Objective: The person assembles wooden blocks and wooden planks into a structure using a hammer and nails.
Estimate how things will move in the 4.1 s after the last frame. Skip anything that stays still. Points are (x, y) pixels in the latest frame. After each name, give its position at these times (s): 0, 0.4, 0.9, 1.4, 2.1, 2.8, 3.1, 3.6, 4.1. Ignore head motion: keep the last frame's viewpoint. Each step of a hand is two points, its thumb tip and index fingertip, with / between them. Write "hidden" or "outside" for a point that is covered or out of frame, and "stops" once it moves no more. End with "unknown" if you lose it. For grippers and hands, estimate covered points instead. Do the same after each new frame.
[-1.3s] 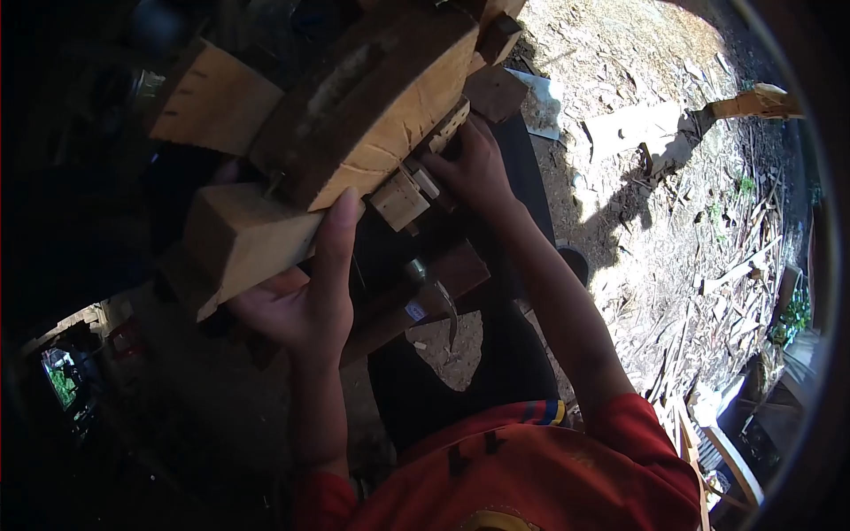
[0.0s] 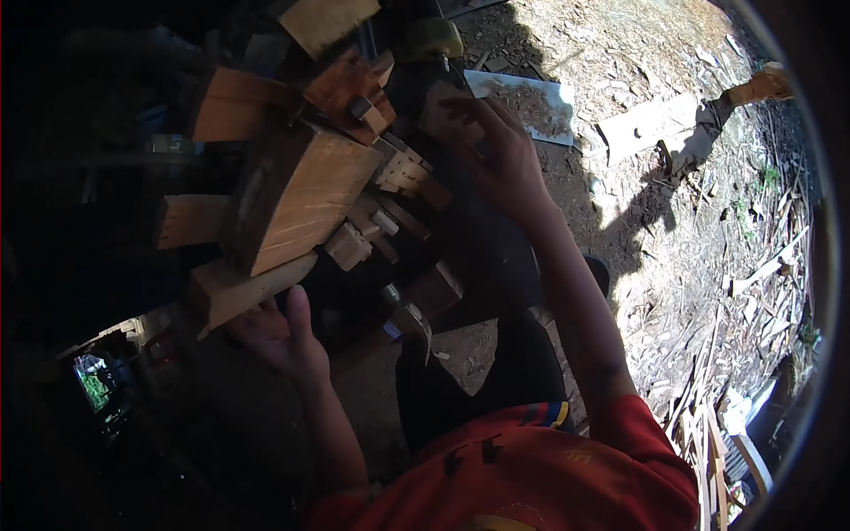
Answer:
left hand: (293, 289)/(217, 280) (247, 325)/(194, 305) (273, 336)/(185, 307) (268, 339)/(165, 297) (252, 329)/(143, 313) (292, 280)/(223, 245) (297, 281)/(217, 238) (293, 282)/(184, 259) (290, 378)/(218, 350)
right hand: (449, 138)/(453, 109) (414, 119)/(403, 104) (452, 115)/(449, 86) (315, 247)/(264, 140) (184, 252)/(150, 219) (196, 224)/(185, 218) (200, 215)/(189, 210) (195, 224)/(163, 223) (490, 279)/(481, 257)

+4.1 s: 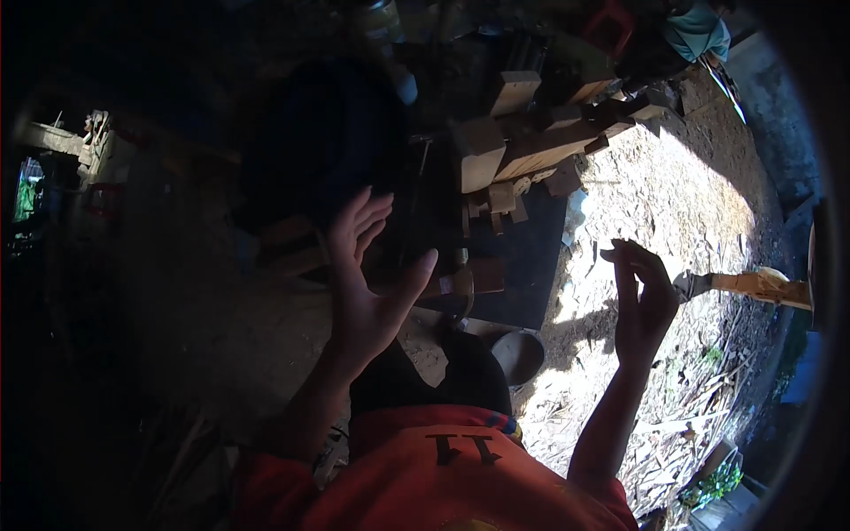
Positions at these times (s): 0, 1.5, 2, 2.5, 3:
short brown wooden block: (292, 256) (292, 256) (297, 252) (281, 253) (266, 286)
left hand: (430, 261)/(368, 190) (239, 288)/(241, 265) (291, 275)/(287, 246) (270, 285)/(259, 250) (245, 314)/(242, 288)
right hand: (618, 259)/(615, 248) (337, 265)/(358, 245) (309, 260)/(329, 236) (347, 376)/(363, 357) (304, 326)/(305, 328)

